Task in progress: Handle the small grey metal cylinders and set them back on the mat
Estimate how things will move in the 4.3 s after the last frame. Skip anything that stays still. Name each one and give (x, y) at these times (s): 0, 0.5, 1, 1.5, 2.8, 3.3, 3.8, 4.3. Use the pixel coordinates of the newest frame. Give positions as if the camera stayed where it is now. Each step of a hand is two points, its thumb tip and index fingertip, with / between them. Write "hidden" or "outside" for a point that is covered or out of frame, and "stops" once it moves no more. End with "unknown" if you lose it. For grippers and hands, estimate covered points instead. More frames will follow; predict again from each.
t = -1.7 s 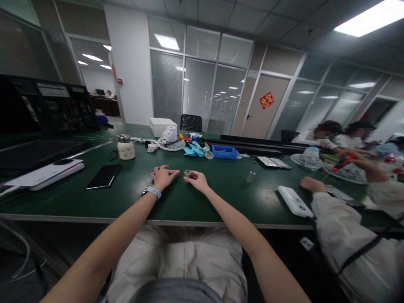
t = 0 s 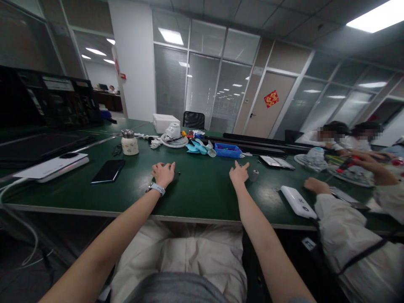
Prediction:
small grey metal cylinder: (227, 168) (239, 169) stops
small grey metal cylinder: (254, 176) (254, 176) (254, 176) hidden (195, 169) (184, 171) stops
tiny black screw: (179, 173) (177, 172) (235, 159) (238, 163) hidden hidden hidden hidden
left hand: (174, 163)/(172, 167) (168, 168)/(173, 170) (171, 169)/(175, 172) (171, 169)/(175, 172) (179, 166)/(182, 168) (185, 167)/(186, 168) (185, 167)/(185, 167) (180, 164)/(180, 165)
right hand: (232, 168)/(235, 161) (175, 173)/(177, 172) (237, 157)/(238, 159) (241, 161)/(242, 164) (190, 170)/(197, 156) (179, 175)/(183, 159) (179, 175)/(185, 160) (181, 175)/(187, 161)

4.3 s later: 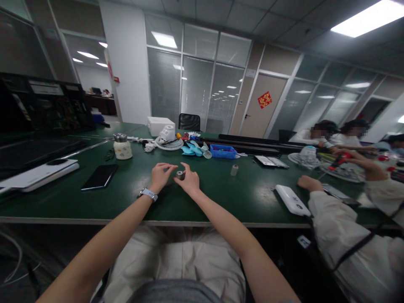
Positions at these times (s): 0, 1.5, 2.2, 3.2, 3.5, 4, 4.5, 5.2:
small grey metal cylinder: (234, 170) (234, 170) (234, 170) (234, 170) (234, 170) (234, 170) (234, 170) (190, 173)
small grey metal cylinder: (181, 175) hidden (245, 176) stops
tiny black screw: hidden (174, 178) (181, 178) (246, 168) (247, 168) (247, 169) hidden hidden
left hand: (175, 167)/(175, 168) (167, 170)/(167, 172) (167, 168)/(166, 170) (169, 168)/(167, 171) (169, 168)/(167, 171) (170, 169)/(168, 172) (170, 169)/(169, 172) (182, 169)/(183, 168)
right hand: (175, 178)/(182, 163) (237, 171)/(246, 161) (181, 178)/(180, 178) (248, 169)/(248, 165) (249, 168)/(248, 165) (249, 166)/(249, 167) (239, 164)/(244, 163) (190, 167)/(195, 169)

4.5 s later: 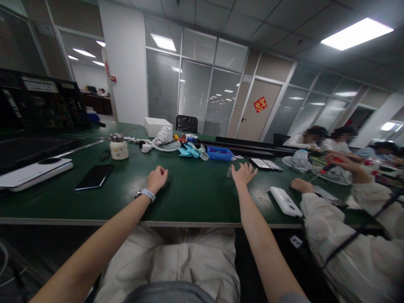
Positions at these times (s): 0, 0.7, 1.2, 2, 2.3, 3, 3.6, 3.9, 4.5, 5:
small grey metal cylinder: (230, 173) (188, 174) (182, 175) (182, 174) (216, 169) (229, 171) stops
tiny black screw: hidden hidden hidden (170, 176) (170, 176) (170, 176) (198, 161) (231, 166) (230, 167) hidden
left hand: (167, 170)/(165, 173) (179, 170)/(180, 169) (181, 167)/(179, 165) (166, 166)/(166, 169) stops
right hand: (235, 166)/(240, 165) (187, 168)/(192, 170) (177, 178)/(180, 175) (179, 179)/(183, 164) (213, 171)/(217, 160) (185, 172)/(185, 166) (199, 161)/(199, 161) (236, 164)/(236, 166) (232, 165)/(232, 167) (240, 175)/(245, 168)

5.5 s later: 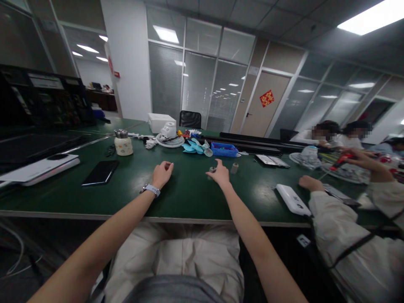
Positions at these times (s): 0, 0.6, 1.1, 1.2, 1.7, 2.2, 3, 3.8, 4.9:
small grey metal cylinder: (234, 168) (234, 168) (234, 168) (234, 168) (234, 168) (234, 168) (234, 168) (234, 168) (226, 167)
small grey metal cylinder: (212, 172) (182, 171) (181, 171) (181, 171) (229, 173) (247, 175) stops
tiny black screw: hidden hidden hidden hidden hidden (174, 174) (215, 163) (248, 168) hidden
left hand: (173, 164)/(172, 166) (181, 166)/(180, 166) (175, 171)/(172, 171) (175, 172)/(172, 171) (175, 172)/(173, 171) (172, 166)/(170, 167) (166, 163)/(165, 166) stops
right hand: (208, 173)/(216, 161) (178, 174)/(181, 159) (176, 175)/(182, 161) (175, 177)/(180, 163) (225, 177)/(228, 170) (222, 170)/(224, 163) (216, 164)/(215, 163) (251, 169)/(250, 169) (225, 167)/(231, 158)

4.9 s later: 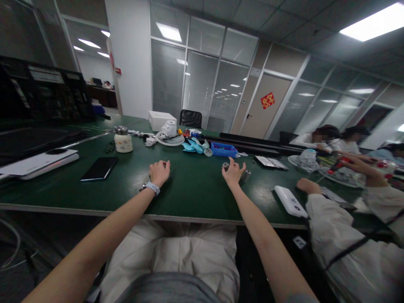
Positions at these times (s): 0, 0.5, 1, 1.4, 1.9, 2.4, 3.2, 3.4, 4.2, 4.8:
small grey metal cylinder: (225, 167) (180, 169) (181, 170) (178, 171) (183, 170) (222, 167) (234, 170) stops
tiny black screw: hidden hidden hidden hidden hidden (172, 172) (172, 172) (171, 170) (233, 164) hidden
left hand: (169, 162)/(167, 165) (177, 162)/(178, 164) (179, 165)/(181, 164) (175, 160)/(177, 160) (176, 167)/(173, 169) (172, 162)/(170, 169) (167, 163)/(165, 163) stops
right hand: (225, 167)/(230, 158) (175, 172)/(179, 160) (173, 173)/(175, 168) (173, 174)/(175, 169) (176, 173)/(185, 172) (219, 168)/(225, 167) (173, 172)/(178, 168) (170, 170)/(172, 170) (237, 163)/(237, 165) (240, 164)/(246, 162)

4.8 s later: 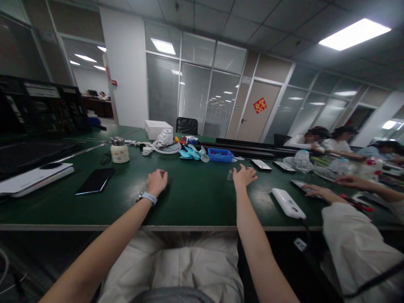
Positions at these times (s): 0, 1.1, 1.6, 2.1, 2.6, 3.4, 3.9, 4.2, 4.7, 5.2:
small grey metal cylinder: hidden (214, 183) (175, 179) (179, 178) (175, 177) (182, 176) (222, 179) (237, 178) stops
left hand: (167, 173)/(164, 173) (167, 173)/(165, 174) (175, 172)/(176, 171) (176, 171)/(176, 171) (170, 175)/(167, 176) (171, 178)/(168, 179) (171, 177)/(168, 178) (170, 178)/(168, 179) (167, 174)/(167, 174) (160, 175)/(165, 178)
right hand: (237, 169)/(242, 166) (209, 183)/(220, 170) (171, 182)/(178, 166) (171, 181)/(174, 176) (172, 181)/(175, 176) (178, 183)/(183, 176) (218, 183)/(222, 178) (233, 182)/(238, 179) (223, 177)/(225, 170) (168, 178)/(168, 177)

